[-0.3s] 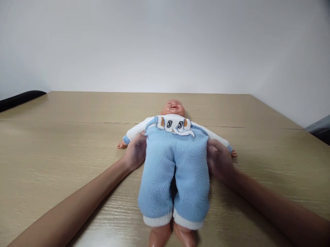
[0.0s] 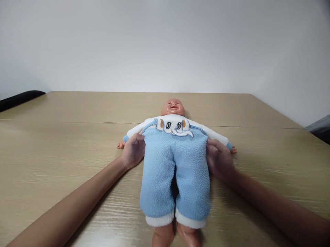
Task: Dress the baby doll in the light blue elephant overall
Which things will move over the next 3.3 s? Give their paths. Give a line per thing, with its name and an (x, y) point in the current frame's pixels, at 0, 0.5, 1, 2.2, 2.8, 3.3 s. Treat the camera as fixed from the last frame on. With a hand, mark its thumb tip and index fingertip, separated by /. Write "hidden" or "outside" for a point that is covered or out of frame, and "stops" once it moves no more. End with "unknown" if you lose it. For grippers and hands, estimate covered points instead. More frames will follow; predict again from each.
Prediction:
left hand: (146, 138)/(149, 134) (146, 137)/(150, 136) (155, 134)/(153, 140) (149, 133)/(150, 132) (151, 137)/(152, 134) (142, 126)/(143, 128)
right hand: (205, 139)/(195, 136) (205, 142)/(200, 138) (203, 141)/(203, 140) (145, 129)/(140, 129) (160, 116)/(150, 113) (152, 120)/(151, 118)

